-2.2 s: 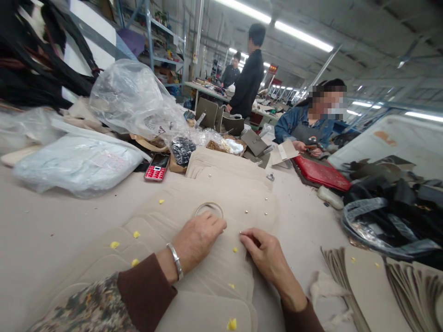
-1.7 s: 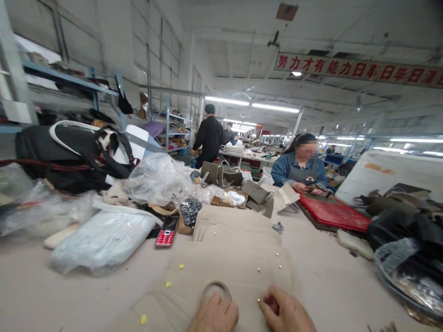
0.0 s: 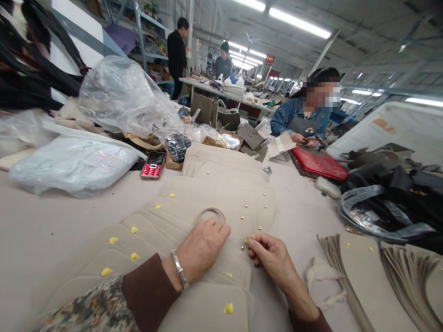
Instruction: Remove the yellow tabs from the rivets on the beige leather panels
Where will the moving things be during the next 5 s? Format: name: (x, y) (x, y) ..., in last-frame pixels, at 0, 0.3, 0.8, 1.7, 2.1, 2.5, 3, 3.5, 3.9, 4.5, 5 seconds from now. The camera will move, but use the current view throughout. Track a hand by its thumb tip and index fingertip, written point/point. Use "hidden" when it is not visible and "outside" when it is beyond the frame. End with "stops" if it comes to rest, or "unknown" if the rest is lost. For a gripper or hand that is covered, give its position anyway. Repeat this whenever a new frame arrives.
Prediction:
thin roll of yellow tape: (210, 221) (212, 226) (212, 227) (221, 227) (222, 228) (220, 228) (212, 222) (211, 224) (212, 224) (219, 223) (218, 224)
left hand: (221, 235)/(223, 242) (222, 242)/(226, 248) (222, 242)/(226, 247) (233, 240)/(244, 229) (236, 243)/(243, 228) (233, 242)/(233, 248) (223, 238)/(226, 243) (221, 239)/(225, 243) (221, 238)/(226, 243) (232, 238)/(241, 223) (231, 237)/(231, 244)
right hand: (247, 237)/(247, 245) (245, 246)/(245, 254) (248, 247)/(247, 245) (245, 252)/(243, 256) (244, 245)/(239, 246) (244, 245)/(239, 249) (247, 226)/(246, 232) (247, 228)/(248, 228) (245, 228)/(242, 233) (241, 238)/(234, 236) (241, 239)/(237, 244)

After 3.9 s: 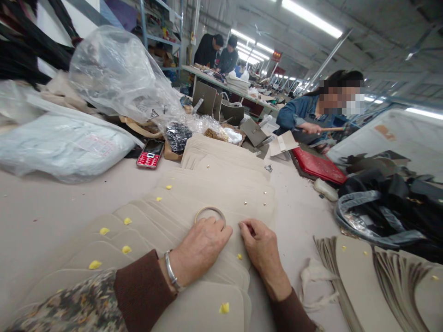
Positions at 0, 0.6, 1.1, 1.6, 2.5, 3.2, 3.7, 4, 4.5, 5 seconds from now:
thin roll of yellow tape: (210, 220) (218, 220) (217, 221) (209, 212) (211, 217) (220, 222) (218, 222) (222, 222) (210, 217) (210, 217)
left hand: (219, 236)/(224, 240) (231, 236)/(241, 221) (230, 235)/(230, 242) (221, 228)/(222, 233) (220, 232)/(222, 238) (234, 236)/(245, 219) (232, 234)/(230, 242) (232, 238)/(231, 247) (221, 234)/(223, 239) (220, 233)/(223, 238)
right hand: (243, 226)/(240, 231) (241, 237)/(233, 235) (240, 238)/(236, 242) (245, 233)/(246, 239) (246, 237)/(243, 243) (246, 236)/(239, 231) (242, 239)/(236, 240) (245, 224)/(245, 228) (243, 217)/(242, 222) (247, 221)/(244, 226)

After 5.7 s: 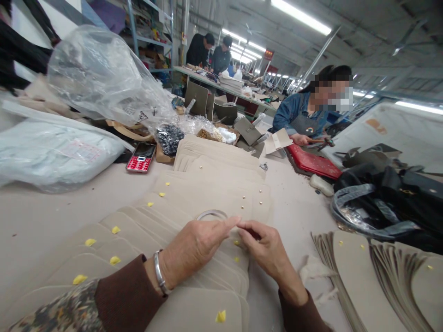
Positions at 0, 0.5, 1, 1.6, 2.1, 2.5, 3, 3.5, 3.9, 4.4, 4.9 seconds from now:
left hand: (227, 235)/(237, 223) (226, 236)/(230, 234) (223, 229)/(224, 236) (215, 230)/(220, 235) (216, 229)/(219, 235) (218, 228)/(221, 235) (229, 232)/(242, 214) (229, 232)/(234, 230) (229, 229)/(230, 235) (220, 229)/(224, 233) (220, 228)/(223, 231)
right hand: (241, 235)/(235, 234) (238, 237)/(232, 242) (246, 223)/(245, 227) (242, 234)/(242, 239) (243, 234)/(243, 233) (241, 233)/(239, 239) (243, 233)/(238, 230) (241, 236)/(235, 239) (246, 219)/(247, 224) (242, 215)/(241, 220) (244, 217)/(243, 224)

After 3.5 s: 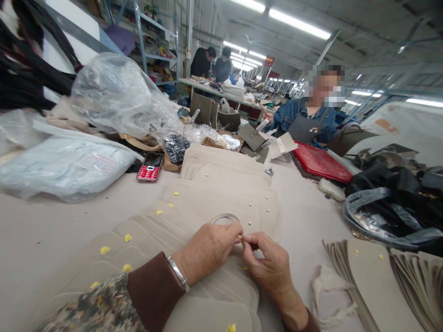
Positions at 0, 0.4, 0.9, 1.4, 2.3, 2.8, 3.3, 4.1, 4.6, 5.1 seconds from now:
thin roll of yellow tape: (224, 225) (223, 223) (218, 221) (217, 220) (223, 223) (226, 224) (224, 219) (214, 216) (215, 217) (220, 214)
left hand: (236, 240)/(240, 238) (236, 237)/(236, 243) (226, 237)/(230, 241) (226, 236)/(229, 239) (236, 237)/(246, 222) (237, 242)/(241, 238) (237, 230)/(235, 237) (224, 229)/(229, 233) (225, 230)/(229, 233) (228, 229)/(232, 234)
right hand: (248, 244)/(242, 247) (253, 226)/(253, 232) (248, 222)/(247, 228) (250, 224)/(249, 231) (249, 240)/(246, 239) (248, 241)/(241, 246) (255, 224)/(254, 228) (250, 240)/(251, 248) (253, 244)/(252, 248) (249, 243)/(248, 252)

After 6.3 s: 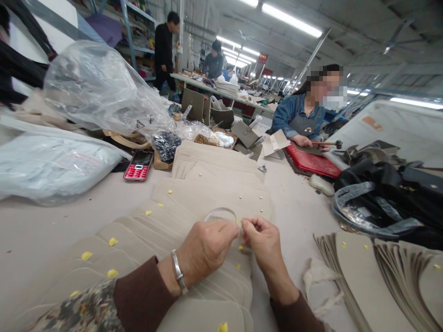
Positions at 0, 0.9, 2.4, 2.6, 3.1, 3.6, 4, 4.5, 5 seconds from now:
thin roll of yellow tape: (221, 220) (208, 216) (214, 217) (216, 219) (208, 208) (205, 210) (206, 211) (206, 211) (212, 211)
left hand: (230, 233)/(231, 241) (218, 231)/(222, 234) (225, 229)/(225, 232) (227, 230)/(227, 238) (217, 222)/(221, 226) (214, 223)/(220, 226) (214, 224)/(220, 226) (215, 224)/(220, 226) (221, 224)/(228, 223)
right hand: (243, 222)/(243, 228) (246, 218)/(247, 220) (236, 230)/(231, 233) (236, 223)/(235, 228) (236, 202)/(236, 204) (239, 225)/(241, 230) (238, 224)/(236, 228) (240, 226)/(238, 232) (241, 240)/(238, 245)

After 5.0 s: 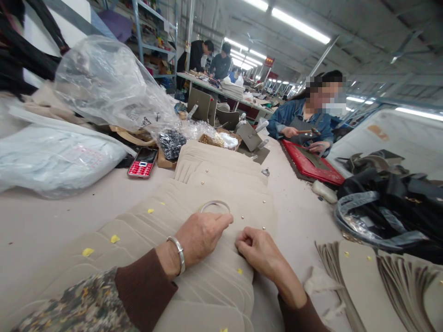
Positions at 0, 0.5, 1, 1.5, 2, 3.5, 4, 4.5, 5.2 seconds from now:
thin roll of yellow tape: (215, 212) (217, 217) (215, 219) (210, 214) (210, 214) outside outside (4, 261) (4, 261)
stack of beige leather panels with yellow tabs: (161, 266) (161, 266) (161, 266) (161, 266) (161, 266) (143, 323) (147, 271) outside outside
left hand: (224, 226)/(231, 225) (229, 230)/(237, 218) (230, 229)/(228, 235) (220, 229)/(222, 234) (219, 230)/(221, 234) outside unknown
right hand: (243, 244)/(240, 249) (238, 231)/(231, 229) (236, 232)/(233, 237) (246, 215)/(246, 220) (244, 215)/(244, 214) (209, 203)/(212, 202) (167, 243)/(186, 228) outside unknown

